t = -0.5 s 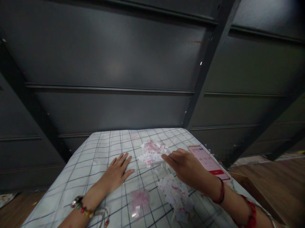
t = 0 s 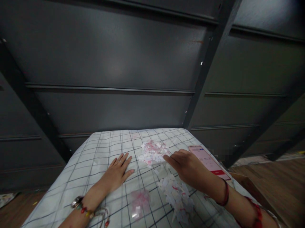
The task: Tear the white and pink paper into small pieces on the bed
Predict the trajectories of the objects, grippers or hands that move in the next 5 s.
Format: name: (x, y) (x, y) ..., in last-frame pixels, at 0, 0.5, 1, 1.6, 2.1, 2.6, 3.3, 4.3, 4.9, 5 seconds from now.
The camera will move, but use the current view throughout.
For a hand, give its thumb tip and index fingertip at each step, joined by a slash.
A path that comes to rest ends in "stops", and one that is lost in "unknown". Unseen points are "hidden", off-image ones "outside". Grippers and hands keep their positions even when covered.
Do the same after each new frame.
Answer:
clear plastic triangle ruler: (159, 162) (156, 164) (165, 161) (164, 159) (168, 158) (166, 158) (171, 161) (178, 171) (175, 158) (175, 154)
right hand: (175, 161)/(166, 161) (173, 162)/(164, 161) (182, 160)/(171, 159) (180, 158)/(171, 158) (186, 159)/(174, 156) (184, 158)/(172, 156) (187, 159)/(175, 159) (189, 161)/(181, 166) (191, 155)/(182, 158) (191, 154)/(181, 156)

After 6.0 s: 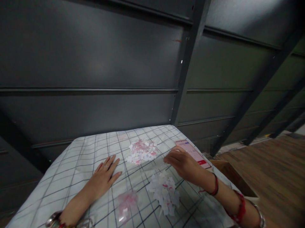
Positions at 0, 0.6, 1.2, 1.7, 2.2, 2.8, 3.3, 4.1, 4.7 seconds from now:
clear plastic triangle ruler: (160, 166) (152, 162) (145, 150) (148, 149) (152, 148) (157, 152) (160, 151) (163, 151) (159, 155)
right hand: (169, 160)/(165, 165) (164, 157)/(156, 160) (161, 151)/(147, 147) (165, 149)/(152, 146) (167, 146)/(155, 145) (173, 146)/(160, 147) (175, 146)/(164, 147) (176, 146)/(165, 146) (172, 149)/(161, 151)

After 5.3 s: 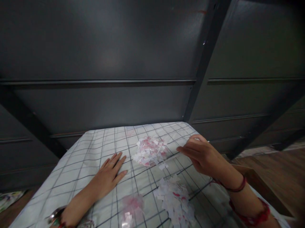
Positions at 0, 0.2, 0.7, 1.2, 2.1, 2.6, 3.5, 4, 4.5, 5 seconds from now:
clear plastic triangle ruler: (173, 156) (167, 162) (165, 165) (168, 163) (163, 170) (161, 175) (170, 155) (168, 159) (172, 154) (173, 155)
right hand: (190, 152)/(176, 151) (185, 156)/(170, 156) (184, 158)/(170, 161) (187, 158)/(173, 160) (182, 162)/(170, 166) (179, 165)/(169, 170) (188, 151)/(175, 151) (187, 153)/(174, 155) (192, 151)/(178, 150) (192, 151)/(179, 149)

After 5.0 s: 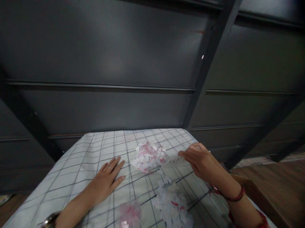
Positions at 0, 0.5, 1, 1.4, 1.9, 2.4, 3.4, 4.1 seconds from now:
clear plastic triangle ruler: (173, 161) (174, 162) (183, 168) (183, 169) (177, 168) (168, 170) (169, 171) (164, 181)
right hand: (191, 158)/(178, 156) (189, 159)/(178, 158) (198, 160)/(186, 160) (199, 162)/(185, 162) (193, 162)/(179, 161) (186, 165)/(173, 166) (186, 165)/(174, 167) (181, 171)/(170, 173)

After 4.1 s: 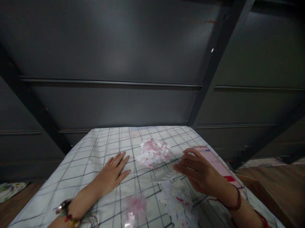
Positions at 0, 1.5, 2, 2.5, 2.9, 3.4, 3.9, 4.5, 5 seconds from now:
clear plastic triangle ruler: (169, 175) (164, 180) (169, 164) (175, 161) (175, 161) (171, 163) (170, 170) (170, 164) (166, 163)
right hand: (187, 166)/(175, 169) (184, 171)/(171, 175) (186, 162)/(173, 162) (193, 158)/(179, 157) (194, 159)/(181, 157) (189, 161)/(176, 161) (187, 164)/(176, 166) (188, 162)/(174, 161) (185, 162)/(171, 159)

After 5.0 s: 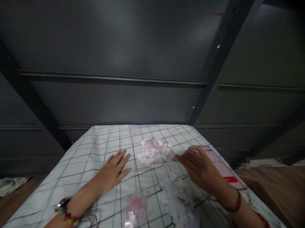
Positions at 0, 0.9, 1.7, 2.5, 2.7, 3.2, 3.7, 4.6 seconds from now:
clear plastic triangle ruler: (168, 162) (165, 165) (164, 173) (166, 168) (167, 167) (167, 165) (166, 164) (175, 161)
right hand: (188, 162)/(173, 159) (185, 164)/(172, 164) (182, 170)/(173, 173) (186, 165)/(174, 166) (187, 166)/(173, 166) (188, 165)/(173, 161) (189, 164)/(172, 161) (193, 157)/(180, 157)

